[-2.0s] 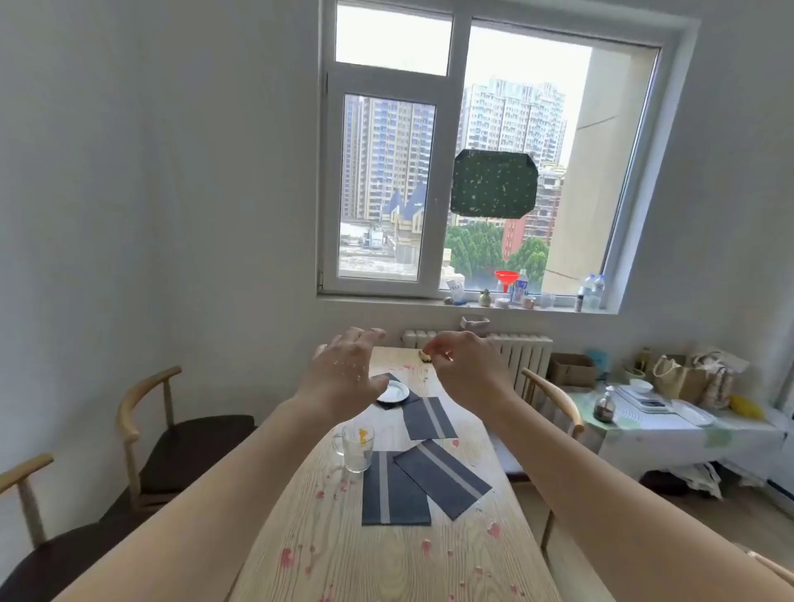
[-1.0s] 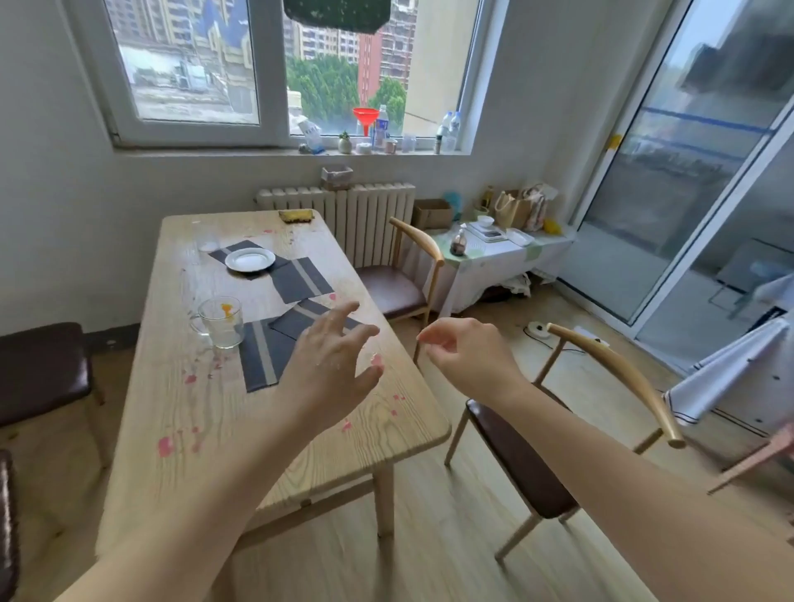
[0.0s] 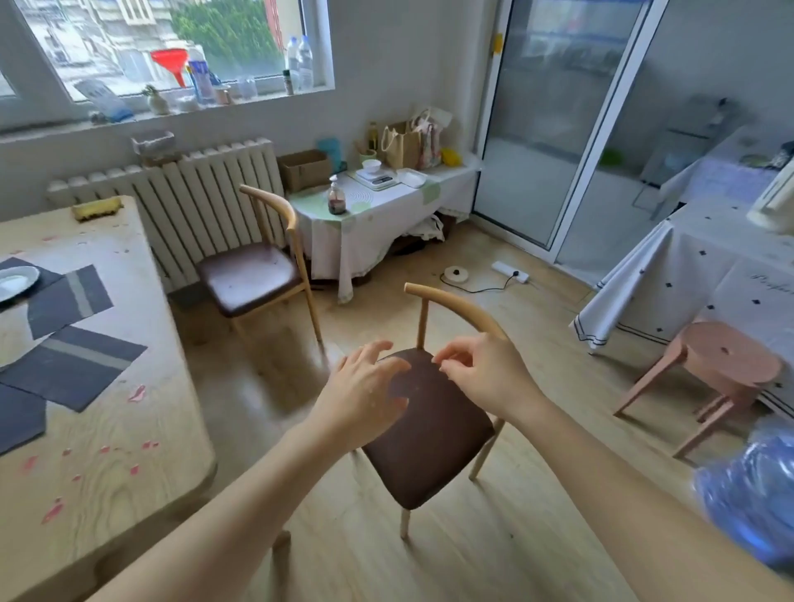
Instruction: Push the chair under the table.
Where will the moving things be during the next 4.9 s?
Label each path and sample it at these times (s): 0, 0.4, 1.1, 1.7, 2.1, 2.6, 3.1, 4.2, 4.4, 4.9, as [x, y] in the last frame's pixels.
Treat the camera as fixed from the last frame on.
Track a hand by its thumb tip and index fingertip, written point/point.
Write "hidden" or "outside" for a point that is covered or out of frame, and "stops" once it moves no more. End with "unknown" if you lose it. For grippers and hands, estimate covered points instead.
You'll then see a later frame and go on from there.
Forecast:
wooden chair with brown seat: [431, 432] [431, 432] [431, 432] [409, 399] [400, 396] [372, 377] [364, 405] [229, 347] [229, 349] [245, 363]
left hand: [406, 394]/[413, 358] [440, 341]/[443, 310] [468, 320]/[465, 298] [477, 334]/[462, 321] [460, 333]/[446, 326] [418, 331]/[406, 327] [342, 330]/[330, 326] [234, 315]/[224, 314] [239, 314]/[231, 315] [254, 323]/[247, 324]
right hand: [445, 355]/[430, 361] [474, 323]/[463, 325] [500, 317]/[496, 309] [490, 346]/[494, 344] [480, 346]/[489, 349] [423, 325]/[435, 326] [346, 318]/[360, 320] [237, 304]/[251, 310] [238, 305]/[251, 312] [275, 309]/[293, 307]

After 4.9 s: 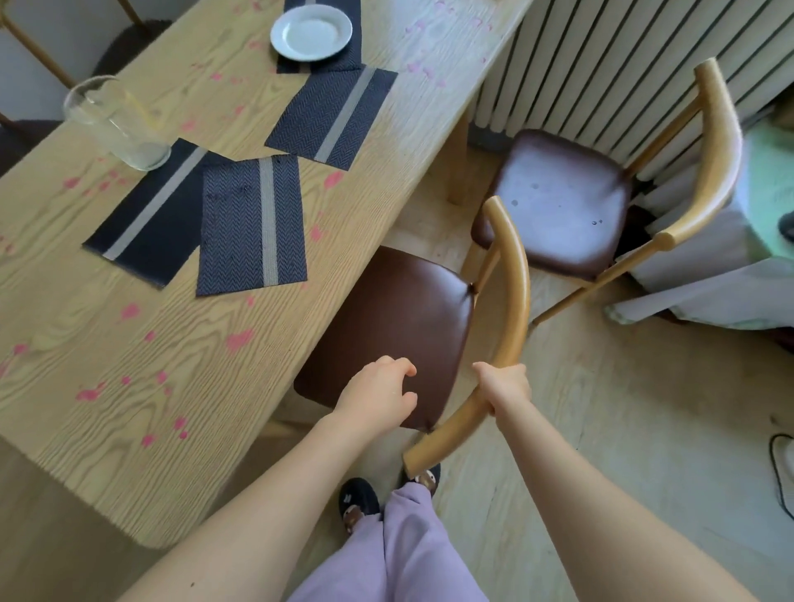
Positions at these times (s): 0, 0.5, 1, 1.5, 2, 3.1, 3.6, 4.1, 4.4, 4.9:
wooden chair with brown seat: [409, 333] [402, 342] [374, 337] [369, 331] [539, 161] stops
left hand: [415, 385]/[415, 362] [415, 412]/[416, 389] [371, 404]/[373, 378] [343, 396]/[347, 370] [335, 388]/[343, 361] [734, 250]/[743, 221] [784, 185]/[781, 163] [765, 126]/[760, 112] [734, 144]/[720, 134] [705, 161]/[685, 156]
right hand: [476, 363]/[505, 372] [448, 404]/[498, 378] [375, 393]/[429, 373] [367, 380]/[430, 348] [386, 371]/[425, 342] outside/[784, 255] outside outside/[788, 127] [753, 164]/[754, 163] [705, 175]/[710, 179]

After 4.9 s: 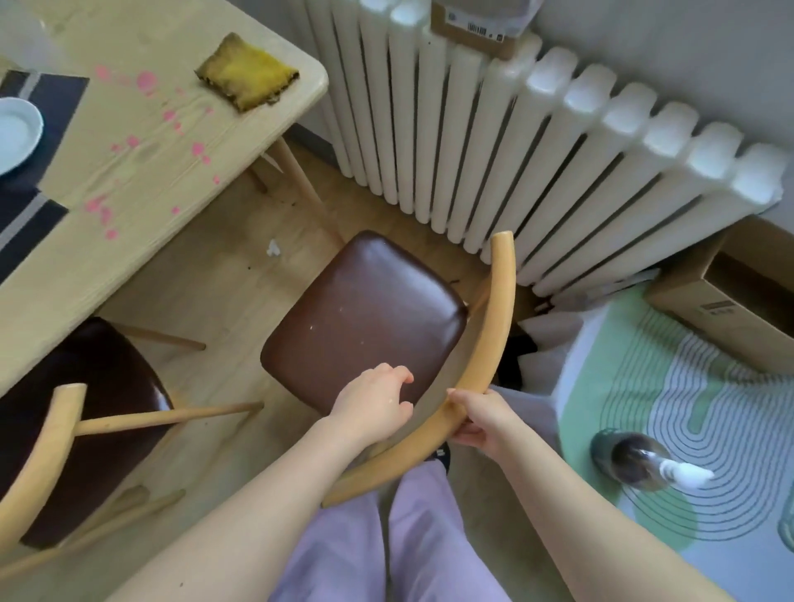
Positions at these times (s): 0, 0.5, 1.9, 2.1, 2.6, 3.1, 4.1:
wooden chair with brown seat: [81, 441] [81, 441] [81, 441] [81, 441] [81, 441] [81, 441] outside
wooden chair with brown seat: [372, 325] [350, 309] [267, 301] [267, 304] [270, 298] [275, 297] [265, 292]
left hand: [408, 398]/[411, 372] [366, 388]/[357, 362] [180, 359]/[184, 343] [188, 359]/[191, 342] [170, 346]/[175, 326] [174, 347]/[177, 326] [70, 428]/[49, 409]
right hand: [447, 393]/[456, 397] [381, 349]/[397, 356] [239, 325]/[249, 321] [237, 326]/[247, 324] [221, 312]/[234, 311] [231, 303]/[248, 306] [127, 378]/[122, 345]

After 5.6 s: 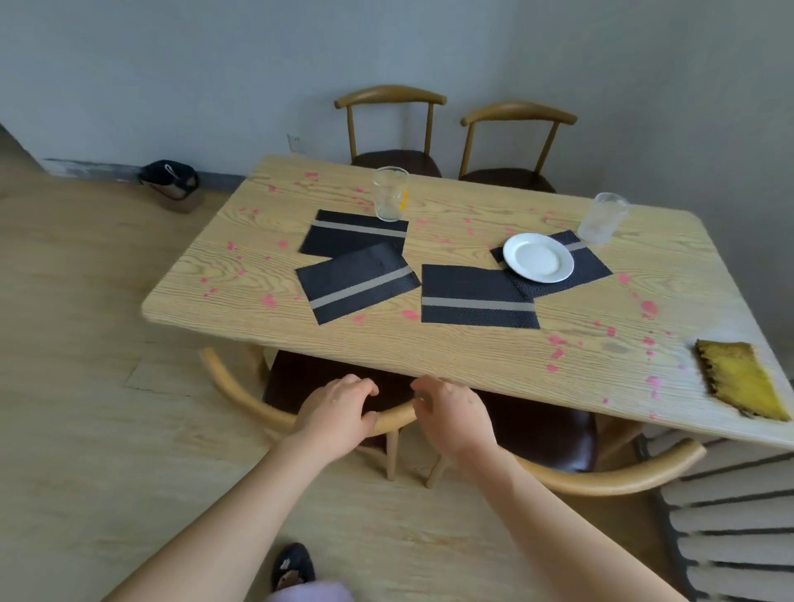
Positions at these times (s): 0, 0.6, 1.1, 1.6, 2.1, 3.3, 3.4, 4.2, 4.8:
left hand: [381, 403]/[381, 377] [210, 296]/[227, 278] [109, 218]/[127, 198] [149, 140]/[163, 128] [173, 110]/[190, 100] [311, 49]/[322, 45] [320, 51]/[331, 48] [371, 84]/[385, 78] [381, 95]/[385, 101]
right hand: [417, 391]/[411, 374] [265, 286]/[265, 282] [157, 212]/[160, 211] [182, 149]/[184, 150] [198, 115]/[202, 119] [330, 53]/[332, 56] [338, 55]/[340, 58] [374, 74]/[377, 79] [372, 91]/[373, 96]

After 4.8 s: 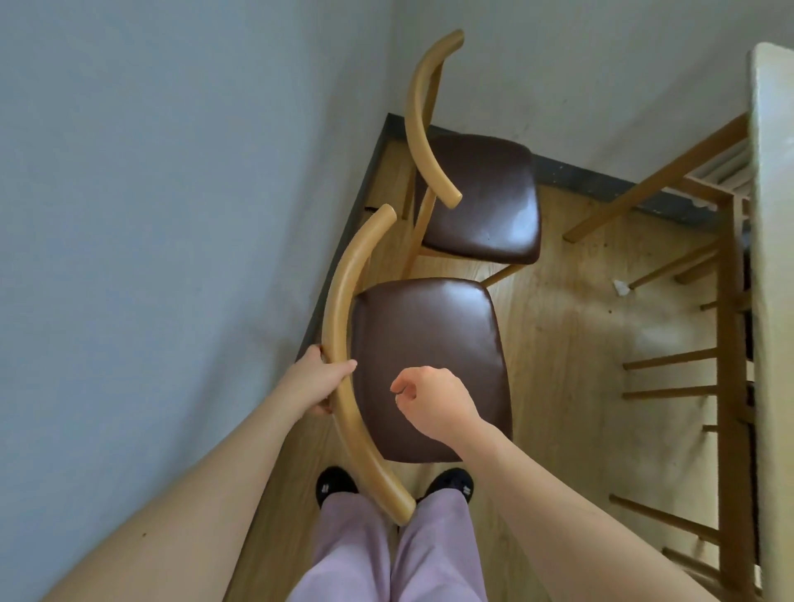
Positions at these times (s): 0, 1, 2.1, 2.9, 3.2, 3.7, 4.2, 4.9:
wooden chair with brown seat: [419, 360] [543, 363] [600, 392] [624, 394] [629, 394] [627, 398] [671, 324] [671, 324]
left hand: [354, 363]/[327, 353] [568, 347]/[536, 336] [608, 364]/[577, 366] [666, 369]/[637, 354] [669, 374]/[641, 359] [661, 384]/[628, 365] [669, 355]/[638, 309] [639, 178]/[630, 163]
right hand: [408, 390]/[392, 388] [574, 403]/[553, 408] [592, 427]/[584, 429] [647, 437]/[657, 425] [648, 441]/[656, 424] [652, 456]/[649, 435] [680, 416]/[690, 410] [673, 212]/[662, 206]

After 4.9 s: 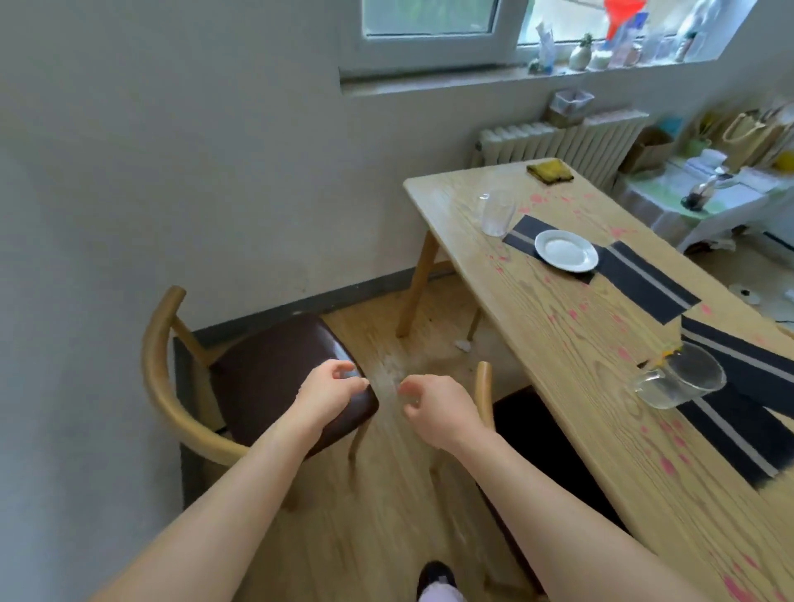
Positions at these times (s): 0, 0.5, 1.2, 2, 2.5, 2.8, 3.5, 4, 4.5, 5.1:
wooden chair with brown seat: [273, 379] [273, 379] [273, 379] [290, 384] [319, 360] [338, 354] [406, 339] [406, 340] [412, 338] [425, 339]
left hand: [365, 379]/[354, 361] [206, 358]/[193, 344] [152, 371]/[126, 361] [177, 361]/[159, 352] [248, 314]/[239, 320] [293, 291]/[279, 297] [363, 279]/[350, 285] [356, 284]/[349, 291] [352, 291]/[350, 294] [376, 278]/[359, 273]
right hand: [404, 399]/[395, 391] [250, 354]/[240, 351] [199, 365]/[190, 374] [161, 412]/[178, 400] [244, 367]/[254, 364] [297, 341]/[302, 334] [373, 324]/[374, 317] [355, 331]/[361, 323] [360, 332]/[361, 325] [389, 334]/[390, 324]

